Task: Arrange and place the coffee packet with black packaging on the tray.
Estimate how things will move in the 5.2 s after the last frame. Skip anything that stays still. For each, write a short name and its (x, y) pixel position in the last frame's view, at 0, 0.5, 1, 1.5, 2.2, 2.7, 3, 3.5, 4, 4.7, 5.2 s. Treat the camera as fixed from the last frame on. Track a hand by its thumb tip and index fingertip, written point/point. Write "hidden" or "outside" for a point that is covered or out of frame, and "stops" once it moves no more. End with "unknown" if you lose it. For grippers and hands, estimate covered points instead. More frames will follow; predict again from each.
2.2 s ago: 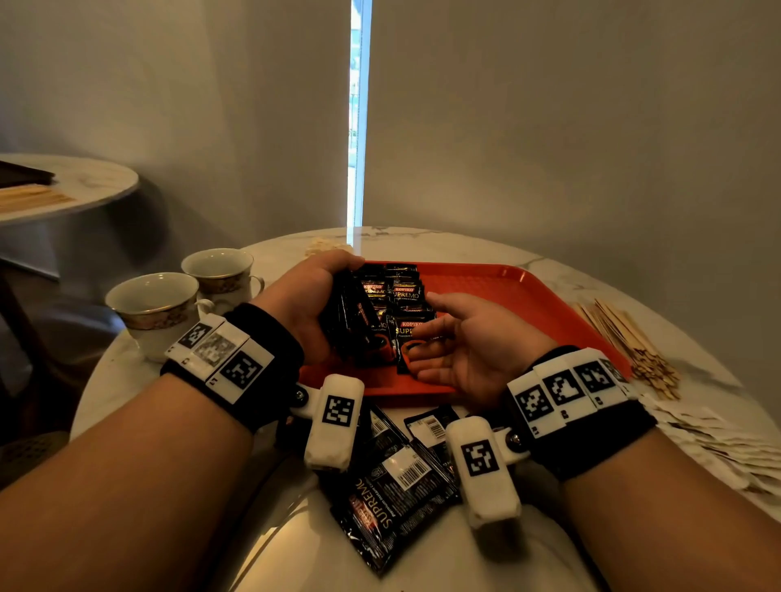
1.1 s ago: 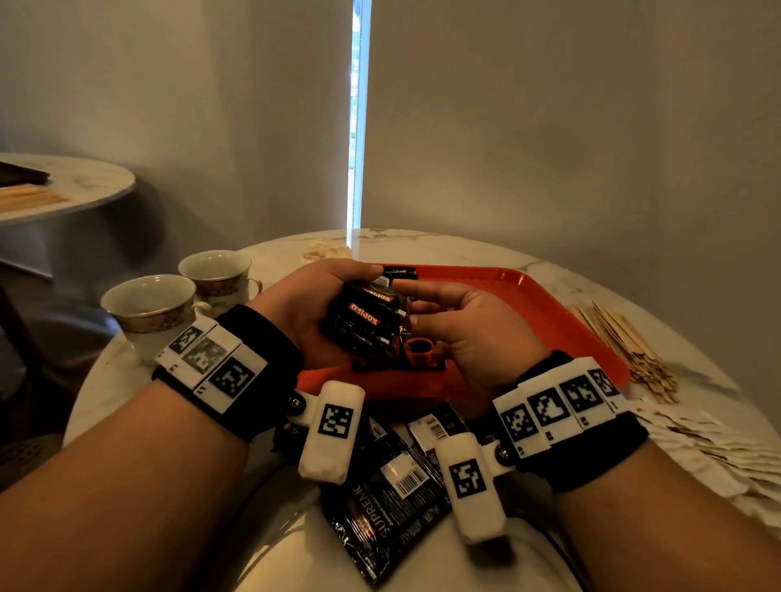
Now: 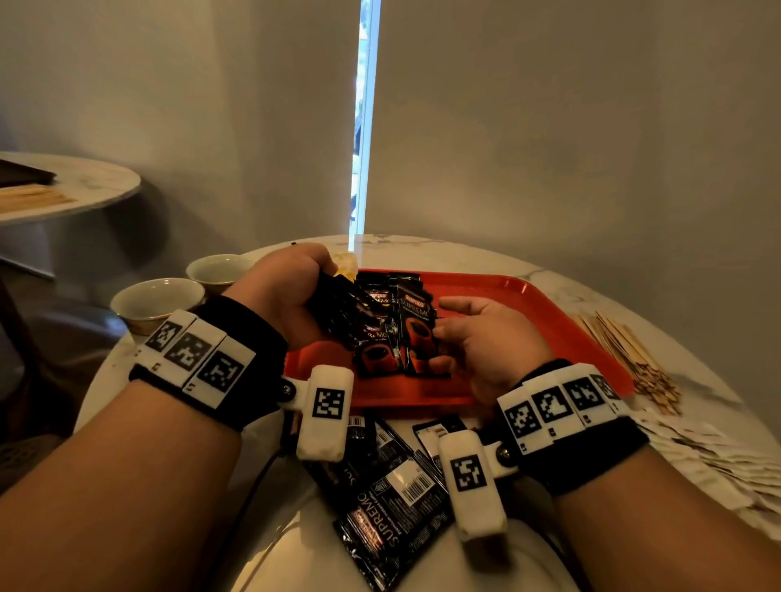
stack of black coffee packets: (340, 309) (366, 334) (372, 326) (359, 314) (365, 319) (377, 327) (377, 321) (395, 305) (411, 306) (380, 298) (335, 297)
black coffee packet: (416, 325) (394, 325) (386, 309) (390, 292) hidden hidden hidden hidden hidden hidden hidden
black coffee packet: hidden hidden hidden hidden hidden hidden hidden hidden hidden (404, 282) (407, 313)
left hand: (338, 278)/(353, 278) (359, 295)/(368, 297) (373, 268)/(395, 284) (367, 256)/(392, 287) (353, 216)/(429, 297) (363, 209)/(450, 291) (365, 223)/(430, 294) (408, 243)/(442, 281) (415, 266)/(459, 289) (392, 275)/(424, 250) (366, 259)/(369, 276)
right hand: (441, 335)/(435, 306) (425, 350)/(407, 329) (411, 336)/(399, 314) (409, 317)/(397, 299) (369, 380)/(357, 286) (380, 350)/(369, 291) (388, 394)/(366, 288) (390, 330)/(409, 301) (399, 364)/(430, 302) (438, 278)/(438, 255) (432, 326)/(417, 314)

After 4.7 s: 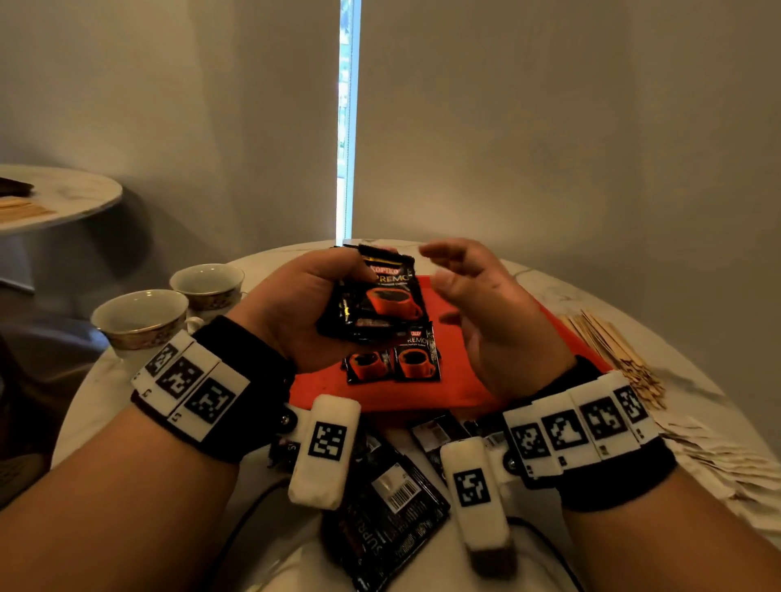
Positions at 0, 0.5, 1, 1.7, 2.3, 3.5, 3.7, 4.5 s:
stack of black coffee packets: (365, 304) (321, 304) (321, 317) (322, 321) (324, 323) (323, 319) (330, 302) (358, 334)
black coffee packet: (389, 288) (390, 318) (363, 357) (360, 359) (356, 365) (364, 370) stops
left hand: (376, 281)/(408, 255) (350, 266)/(355, 283) (337, 301)/(342, 298) (340, 306)/(340, 302) (342, 307)/(349, 307) (339, 302)/(343, 298) (344, 285)/(352, 283) (390, 269)/(408, 297)
right hand: (421, 284)/(421, 260) (419, 331)/(404, 319) (384, 355)/(384, 368) (388, 343)/(386, 350) (377, 342)/(373, 360) (426, 306)/(408, 345) (423, 315)/(416, 319) (432, 294)/(431, 285)

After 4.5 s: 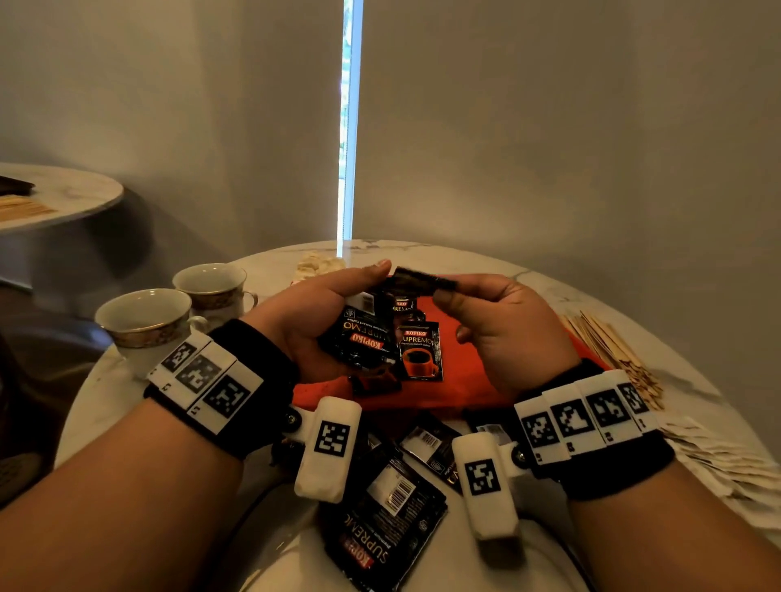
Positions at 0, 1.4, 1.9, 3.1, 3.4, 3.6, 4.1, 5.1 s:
stack of black coffee packets: (360, 333) (322, 306) (347, 303) (338, 312) (350, 318) (354, 318) (338, 320) (330, 346)
black coffee packet: (421, 282) (412, 357) (418, 379) stops
black coffee packet: hidden hidden hidden (429, 296) (419, 334) (417, 337) (389, 345) (371, 371)
left hand: (393, 269)/(409, 297) (349, 239)/(347, 279) (350, 265)/(372, 267) (373, 264)/(380, 280) (378, 287)/(408, 292) (381, 295)/(409, 302) (366, 295)/(385, 298) (361, 321)/(362, 321)
right hand: (434, 294)/(433, 285) (448, 350)/(439, 332) (446, 317)/(437, 290) (450, 286)/(450, 283) (436, 314)/(442, 312) (432, 320)/(433, 316) (415, 323)/(411, 326) (391, 328)/(395, 339)

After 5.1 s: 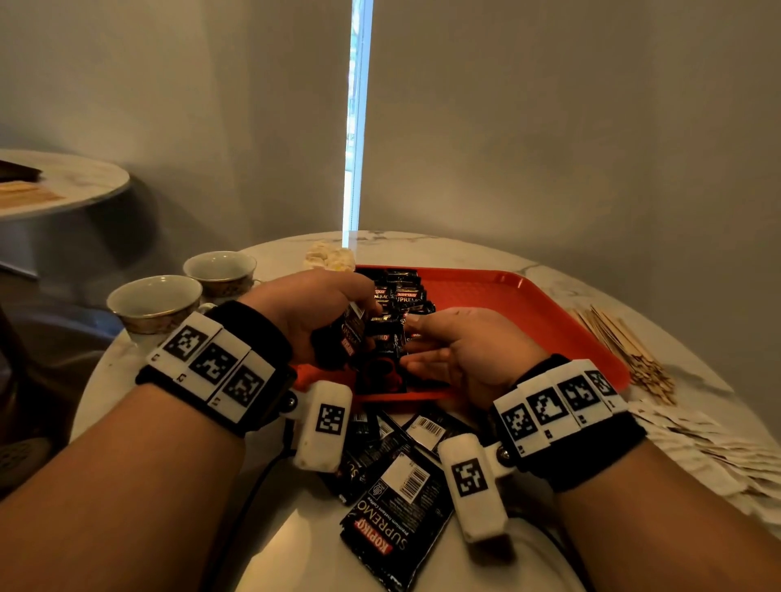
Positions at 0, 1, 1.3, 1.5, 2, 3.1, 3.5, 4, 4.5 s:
stack of black coffee packets: (342, 336) (373, 310) (373, 311) (373, 312) (345, 299) (340, 296) (340, 295) (370, 299) (376, 306)
black coffee packet: hidden (400, 289) (402, 288) (402, 290) (448, 296) (433, 359) stops
left hand: (373, 310)/(373, 311) (401, 274)/(409, 283) (398, 269)/(414, 287) (399, 272)/(412, 290) (369, 246)/(375, 268) (363, 247)/(369, 264) (358, 248)/(368, 274) (382, 273)/(396, 274) (391, 280)/(401, 284)
right hand: (404, 319)/(406, 330) (428, 334)/(417, 305) (425, 328)/(417, 310) (430, 328)/(420, 312) (461, 284)/(459, 277) (445, 320)/(444, 320) (450, 313)/(452, 317) (439, 321)/(428, 292) (429, 319)/(425, 296)

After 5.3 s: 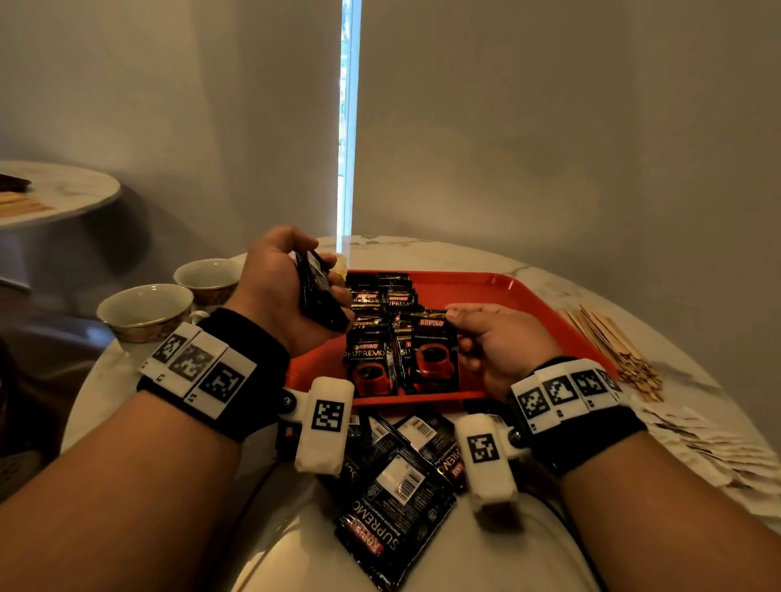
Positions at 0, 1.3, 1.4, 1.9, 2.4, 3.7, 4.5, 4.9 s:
stack of black coffee packets: (318, 290) (354, 299) (367, 297) (384, 302) (386, 310) (409, 281) (440, 278) (437, 282)
black coffee packet: (433, 350) (423, 365) stops
black coffee packet: hidden hidden hidden hidden hidden hidden (308, 272) (318, 297)
left hand: (321, 245)/(336, 258) (354, 259)/(385, 269) (361, 256)/(403, 279) (383, 254)/(413, 284) (395, 269)/(416, 292) (406, 268)/(415, 266) (305, 281)/(320, 271) (320, 286)/(324, 291)
right hand: (448, 320)/(445, 318) (444, 299)/(448, 301) (442, 289)/(444, 285) (423, 333)/(407, 301) (417, 330)/(411, 306) (422, 308)/(419, 288) (449, 296)/(442, 284) (446, 298)/(438, 286)

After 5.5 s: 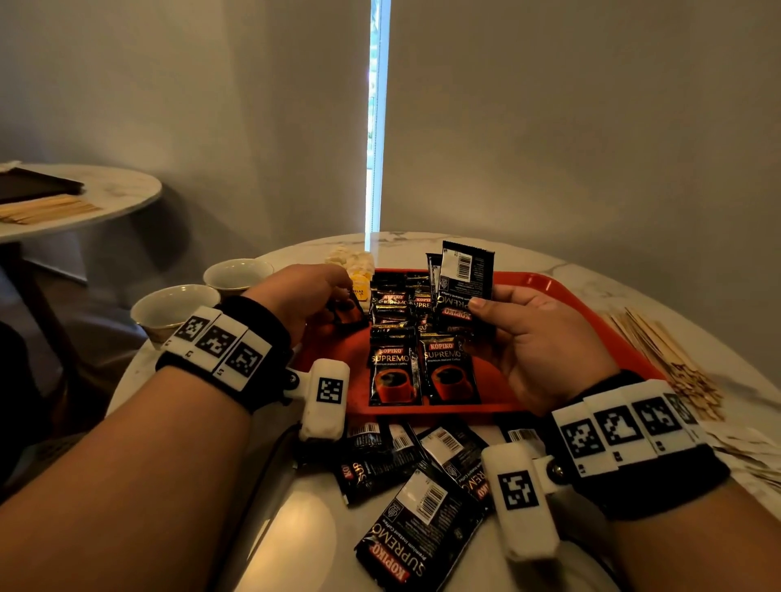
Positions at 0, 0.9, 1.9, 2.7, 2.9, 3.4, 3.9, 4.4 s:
stack of black coffee packets: (461, 287) (460, 285) (458, 288) (457, 290) (459, 288) (458, 289) (456, 290) (440, 297)
left hand: (348, 285)/(352, 295) (358, 281)/(361, 292) (363, 298)/(359, 312) (352, 286)/(357, 300) (353, 284)/(358, 295) (358, 272)/(362, 317) (374, 264)/(383, 256) (398, 303)/(434, 277)
right hand: (471, 303)/(463, 291) (471, 300)/(462, 289) (467, 303)/(460, 292) (467, 305)/(459, 295) (467, 304)/(459, 293) (466, 304)/(459, 293) (464, 302)/(462, 294) (463, 291)/(447, 296)

